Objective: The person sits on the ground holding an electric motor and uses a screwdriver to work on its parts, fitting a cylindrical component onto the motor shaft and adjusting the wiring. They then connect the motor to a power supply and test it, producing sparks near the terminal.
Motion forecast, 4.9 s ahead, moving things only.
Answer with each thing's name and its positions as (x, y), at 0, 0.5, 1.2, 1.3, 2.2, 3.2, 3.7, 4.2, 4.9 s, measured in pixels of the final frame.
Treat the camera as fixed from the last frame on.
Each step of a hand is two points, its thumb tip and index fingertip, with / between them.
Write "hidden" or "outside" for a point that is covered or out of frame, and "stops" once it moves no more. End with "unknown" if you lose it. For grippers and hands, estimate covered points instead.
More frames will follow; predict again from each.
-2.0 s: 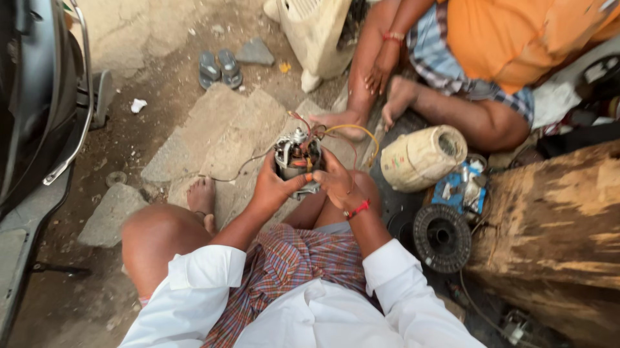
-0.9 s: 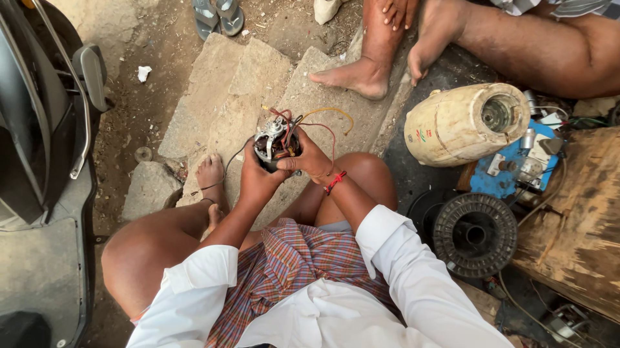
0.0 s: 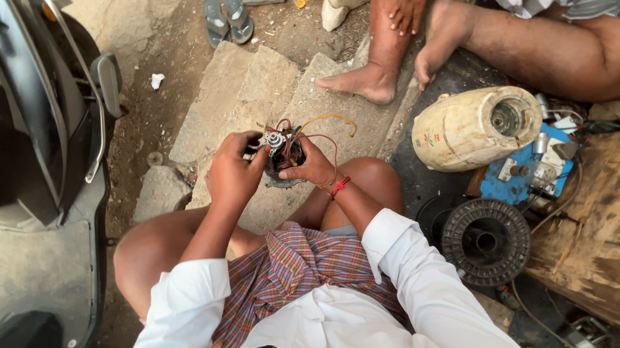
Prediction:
small metal electric motor with coloured wires: (283, 158) (274, 166) (285, 171) (290, 165) (293, 138) (257, 131) (241, 127) stops
left hand: (265, 147)/(258, 136) (262, 150)/(259, 144) (272, 149)/(265, 145) (266, 143)/(258, 140) (285, 180)/(278, 165) (266, 140)/(244, 124) (240, 128)/(231, 122) (241, 127)/(235, 119) (238, 126)/(237, 119)
right hand: (281, 174)/(281, 137) (274, 185)/(272, 148) (288, 184)/(284, 150) (294, 176)/(290, 145) (301, 143)/(297, 121) (305, 133)/(289, 104) (277, 155)/(283, 147) (281, 148)/(290, 149) (282, 147)/(286, 142)

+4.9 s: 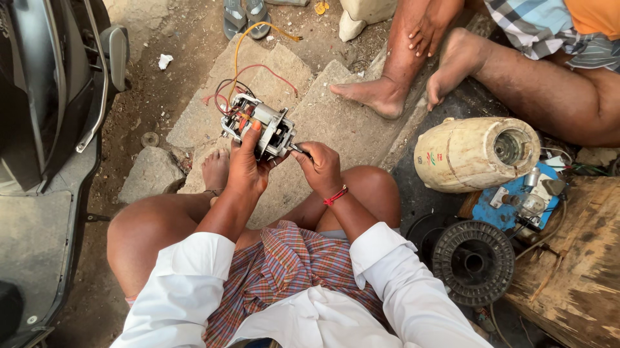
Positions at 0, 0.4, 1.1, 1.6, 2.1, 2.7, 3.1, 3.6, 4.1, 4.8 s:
right hand: (293, 152)/(298, 149) (295, 152)/(297, 155) (305, 158)/(311, 155) (312, 145)/(312, 161) (294, 162)/(300, 158) (305, 154)/(309, 159) (297, 159)/(306, 160) (300, 162)/(310, 160) (298, 164)/(310, 155) (305, 159)/(305, 163)

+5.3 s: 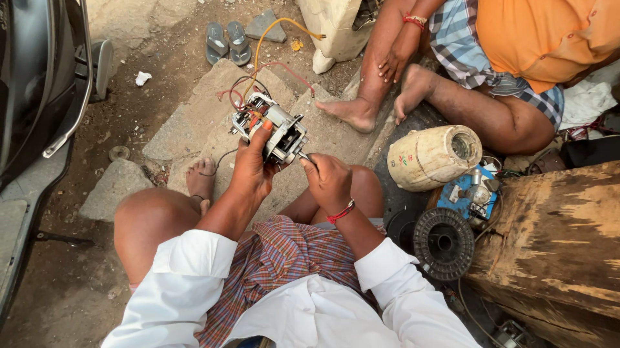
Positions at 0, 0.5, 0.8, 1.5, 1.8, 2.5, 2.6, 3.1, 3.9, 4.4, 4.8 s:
left hand: (266, 124)/(264, 121) (265, 122)/(262, 120) (271, 123)/(267, 121) (270, 124)/(266, 126) (271, 123)/(268, 127) (272, 122)/(268, 127) (274, 123)/(269, 128) (278, 124)/(268, 125) (282, 126)/(274, 120) (274, 126)/(278, 129) (276, 127)/(277, 127)

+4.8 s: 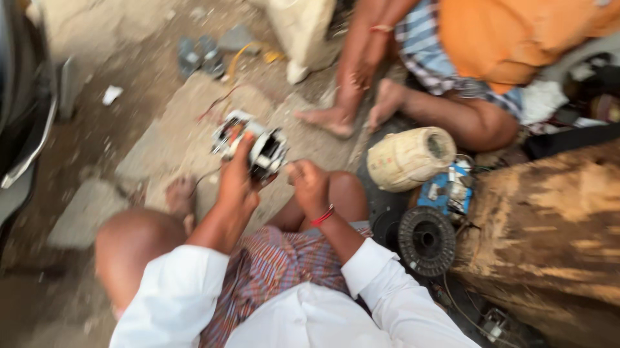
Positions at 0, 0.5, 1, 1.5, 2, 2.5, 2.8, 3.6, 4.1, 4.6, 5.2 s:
small metal electric motor with coloured wires: (250, 144) (250, 144) (249, 142) (249, 145) (249, 145) (252, 148) (253, 145) (253, 145) (259, 138) (262, 139) (267, 138)
left hand: (247, 136)/(248, 136) (249, 134)/(246, 138) (249, 134)/(247, 138) (249, 135)/(248, 140) (249, 136)/(246, 143) (251, 135)/(257, 143) (250, 134)/(258, 141) (254, 134)/(249, 137) (261, 137)/(247, 130) (263, 140)/(250, 132) (270, 145)/(252, 130)

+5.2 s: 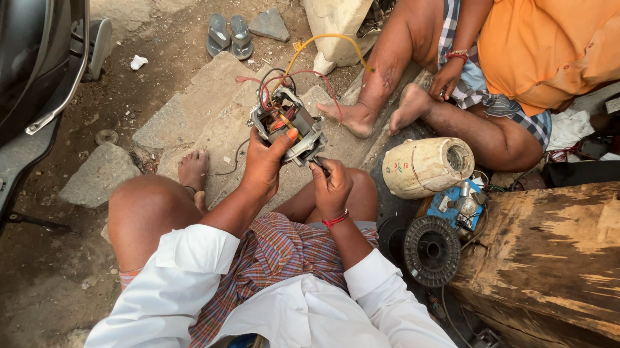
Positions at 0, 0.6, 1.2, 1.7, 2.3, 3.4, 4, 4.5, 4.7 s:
small metal electric motor with coloured wires: (288, 126) (288, 127) (284, 124) (285, 129) (287, 128) (292, 149) (355, 174) (363, 187) (363, 190)
left hand: (291, 133)/(274, 116) (291, 131)/(276, 120) (286, 124)/(276, 115) (286, 125)/(277, 121) (293, 130)/(278, 121) (288, 156)/(294, 136) (348, 183)/(351, 171) (362, 196)/(362, 174) (367, 198)/(366, 178)
right hand: (312, 164)/(319, 163) (314, 163)/(320, 163) (320, 160)/(315, 163) (314, 164)/(320, 163) (313, 168)/(321, 165) (367, 224)/(362, 218) (369, 275)/(366, 271) (358, 300)/(350, 308) (365, 301)/(355, 312)

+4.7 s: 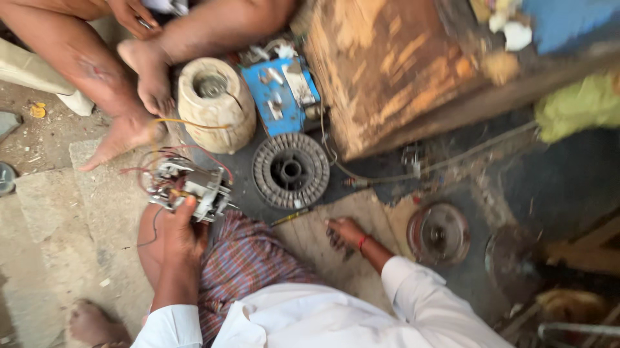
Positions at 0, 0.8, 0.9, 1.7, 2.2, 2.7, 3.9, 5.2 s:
small metal electric motor with coloured wires: (190, 190) (220, 170) (217, 168) (219, 169) (223, 169) (222, 166) stops
left hand: (195, 197)/(185, 175) (227, 177)/(211, 160) (226, 175)/(210, 158) (227, 176)/(211, 158) (230, 176)/(214, 159) (229, 174)/(215, 155) stops
right hand: (325, 221)/(328, 234) (377, 131)/(374, 144) (363, 92)/(354, 97) (315, 13)/(319, 16) (326, 24)/(328, 25) (329, 19)/(332, 20) (330, 16)/(332, 18) (329, 22)/(331, 23)

